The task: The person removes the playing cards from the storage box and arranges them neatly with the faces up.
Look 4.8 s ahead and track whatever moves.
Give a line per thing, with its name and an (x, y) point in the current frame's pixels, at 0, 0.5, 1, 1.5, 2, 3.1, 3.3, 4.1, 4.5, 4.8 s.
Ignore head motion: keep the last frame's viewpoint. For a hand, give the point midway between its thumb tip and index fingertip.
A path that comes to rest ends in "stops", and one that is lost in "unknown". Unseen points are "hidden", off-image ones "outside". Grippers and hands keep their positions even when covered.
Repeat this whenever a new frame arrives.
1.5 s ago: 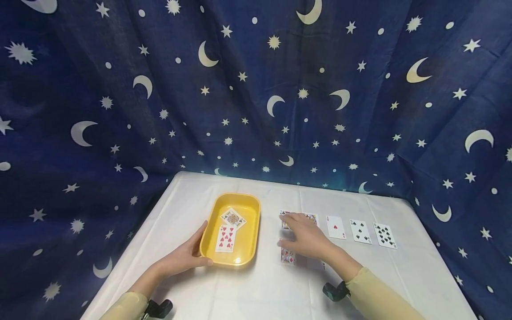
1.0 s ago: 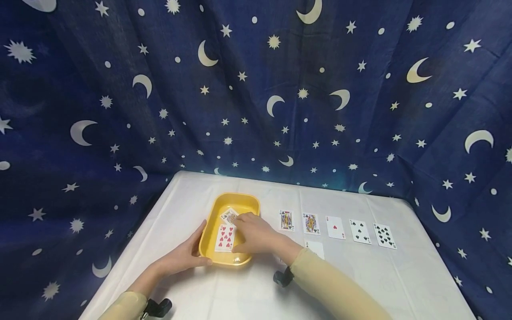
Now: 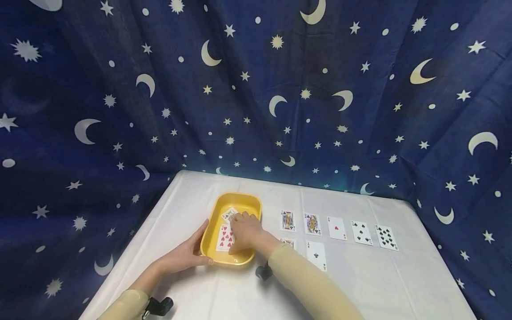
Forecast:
nine of hearts playing card: (226, 237) (226, 238) (225, 239) (226, 236) (238, 227) (321, 237) (329, 244) (344, 258) stops
right hand: (230, 239) (230, 238) (229, 241) (231, 239) (240, 229) (325, 240) (334, 246) (350, 261) stops

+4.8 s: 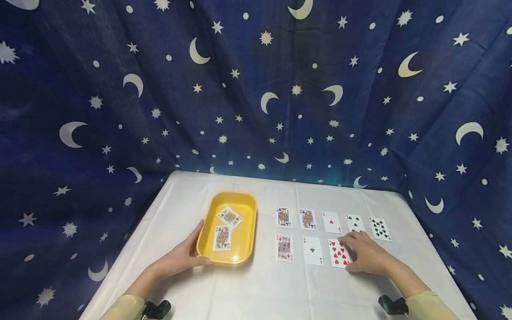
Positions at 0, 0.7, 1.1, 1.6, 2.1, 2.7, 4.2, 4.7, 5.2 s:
right hand: (345, 256) (345, 256) (344, 256) (344, 256) (335, 243) (282, 224) (227, 242) stops

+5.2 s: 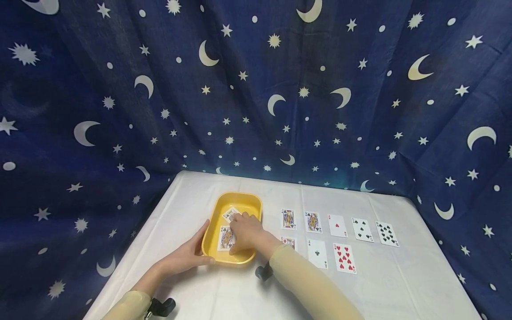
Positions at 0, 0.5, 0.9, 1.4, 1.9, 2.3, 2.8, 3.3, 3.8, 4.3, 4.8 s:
queen of clubs playing card: (226, 237) (226, 238) (226, 238) (226, 239) (228, 235) (238, 227) (268, 221) (306, 224) (343, 239) (366, 254) (373, 260)
right hand: (231, 243) (232, 242) (231, 241) (231, 243) (232, 240) (240, 229) (271, 223) (310, 226) (347, 241) (370, 256) (377, 264)

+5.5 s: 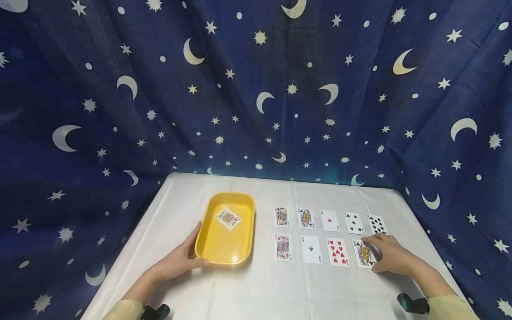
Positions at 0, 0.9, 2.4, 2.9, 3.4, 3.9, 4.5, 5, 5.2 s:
king of spades playing card: (228, 218) (228, 218) (228, 218) (228, 218) (228, 218) (226, 219) (224, 226) stops

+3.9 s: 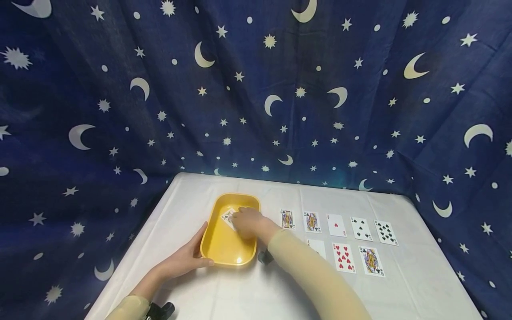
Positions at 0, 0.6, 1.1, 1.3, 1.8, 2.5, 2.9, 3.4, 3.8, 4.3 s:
king of spades playing card: (232, 220) (231, 226) (230, 229) (231, 230) (231, 229) (231, 230) (231, 231) (232, 230) (233, 227) (249, 214)
right hand: (239, 228) (235, 235) (237, 239) (236, 237) (236, 233) (236, 233) (237, 233) (237, 233) (238, 231) (253, 215)

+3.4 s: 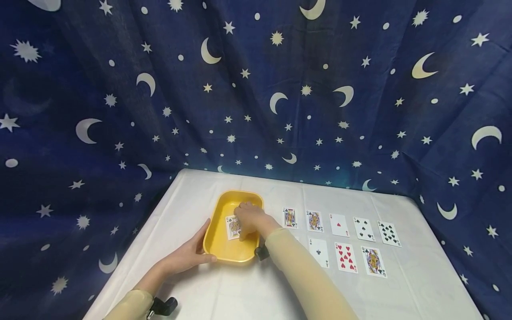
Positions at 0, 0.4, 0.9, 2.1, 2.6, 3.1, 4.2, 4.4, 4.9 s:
king of spades playing card: (235, 227) (236, 224) (252, 211) (336, 225) (365, 241) (389, 252) (402, 265) stops
right hand: (240, 230) (240, 229) (256, 213) (340, 227) (369, 244) (394, 257) (408, 270) stops

